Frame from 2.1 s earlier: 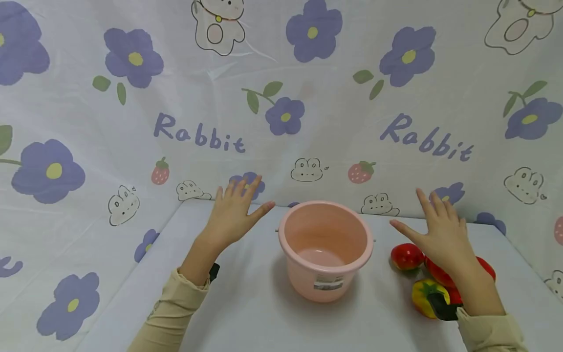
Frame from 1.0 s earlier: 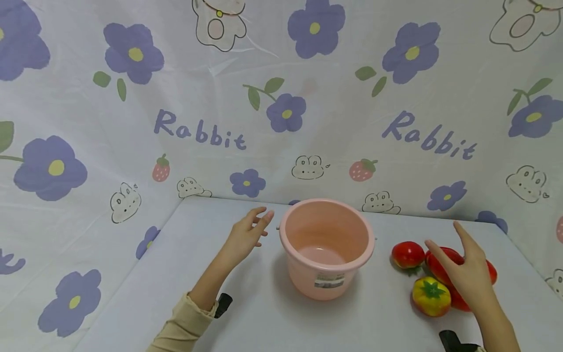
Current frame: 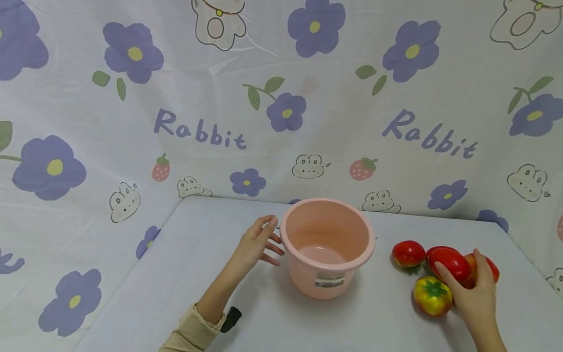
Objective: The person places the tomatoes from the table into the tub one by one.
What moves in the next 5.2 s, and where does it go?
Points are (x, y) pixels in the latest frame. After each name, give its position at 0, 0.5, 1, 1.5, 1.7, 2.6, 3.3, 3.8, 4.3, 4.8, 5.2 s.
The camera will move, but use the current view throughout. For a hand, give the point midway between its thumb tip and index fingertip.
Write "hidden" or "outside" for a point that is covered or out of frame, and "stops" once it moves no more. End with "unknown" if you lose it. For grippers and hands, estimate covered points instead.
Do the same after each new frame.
red and yellow tomato: (449, 264) (448, 264) (442, 263) (445, 262) (449, 260) (452, 246) (429, 223) (411, 212) (390, 202) (365, 197) (352, 198)
left hand: (283, 214) (288, 220) (290, 222) stops
right hand: (448, 249) (450, 253) (445, 251) (447, 250) (451, 248) (449, 235) (429, 214) (413, 202) (392, 194) (368, 190) (357, 191)

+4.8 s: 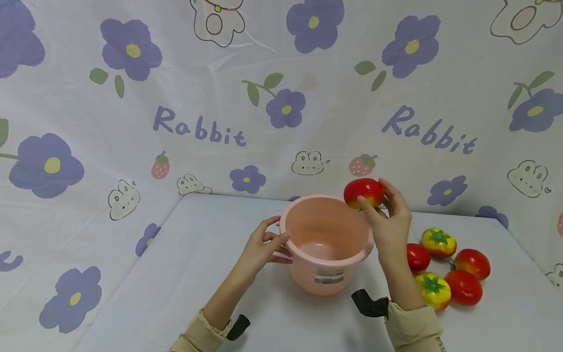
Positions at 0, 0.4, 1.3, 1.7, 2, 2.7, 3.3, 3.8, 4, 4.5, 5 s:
red and yellow tomato: (364, 194) (351, 195) (335, 198) (324, 198) (314, 198) (299, 217) (307, 250) stops
right hand: (368, 187) (356, 188) (340, 190) (331, 190) (322, 189) (312, 190) (319, 190) (340, 188) (351, 187) (381, 185) (410, 189)

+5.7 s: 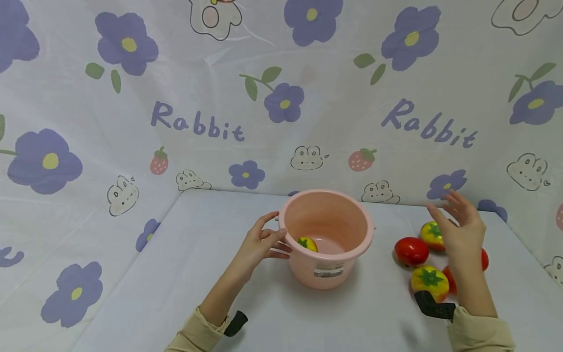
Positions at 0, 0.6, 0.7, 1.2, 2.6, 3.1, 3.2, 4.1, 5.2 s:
red and yellow tomato: (480, 259) (480, 259) (480, 259) (480, 259) (480, 259) (461, 253) (461, 253) (466, 248) (448, 209)
right hand: (433, 195) (453, 206) (457, 209) (466, 223) (466, 241) (466, 241) (466, 241) (473, 237) (450, 201)

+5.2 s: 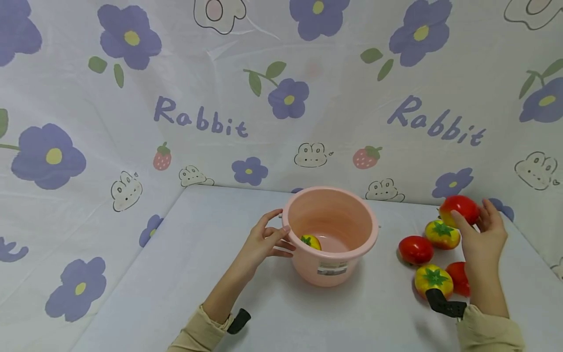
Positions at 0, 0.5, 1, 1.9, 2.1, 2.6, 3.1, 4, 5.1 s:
red and yellow tomato: (459, 211) (431, 193) (406, 181) (371, 165) (362, 165) (341, 163) (326, 162) (309, 187) (332, 239)
right hand: (457, 202) (432, 184) (408, 173) (375, 160) (367, 159) (346, 157) (332, 156) (321, 158) (332, 164)

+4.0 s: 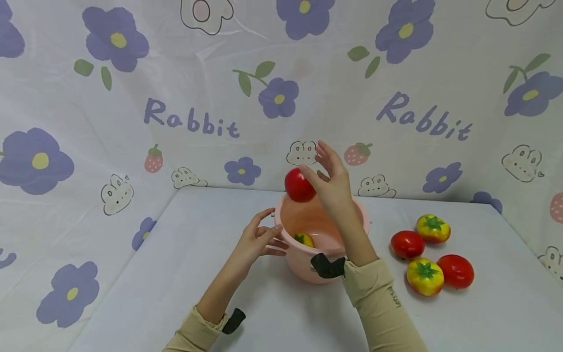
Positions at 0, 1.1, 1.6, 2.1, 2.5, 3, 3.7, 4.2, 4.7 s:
red and yellow tomato: (300, 185) (324, 237) stops
right hand: (311, 156) (322, 162) (333, 165) (350, 171) (365, 177) (397, 185) (423, 199) (439, 210) (453, 223)

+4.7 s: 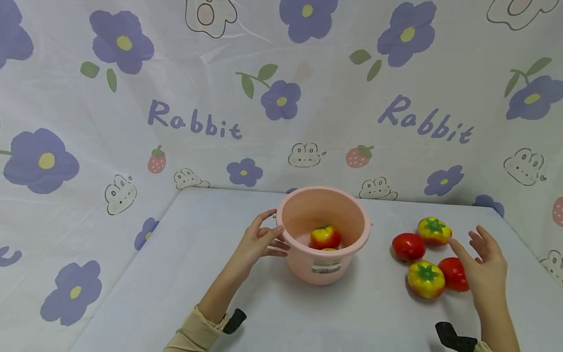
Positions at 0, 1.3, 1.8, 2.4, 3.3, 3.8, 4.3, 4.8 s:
red tomato: (454, 275) (457, 276) (462, 272) (462, 247) (413, 201) (386, 184) (367, 177) (346, 174)
right hand: (455, 226) (454, 248) (461, 244) (458, 224) (412, 181) (385, 166) (364, 162) (344, 158)

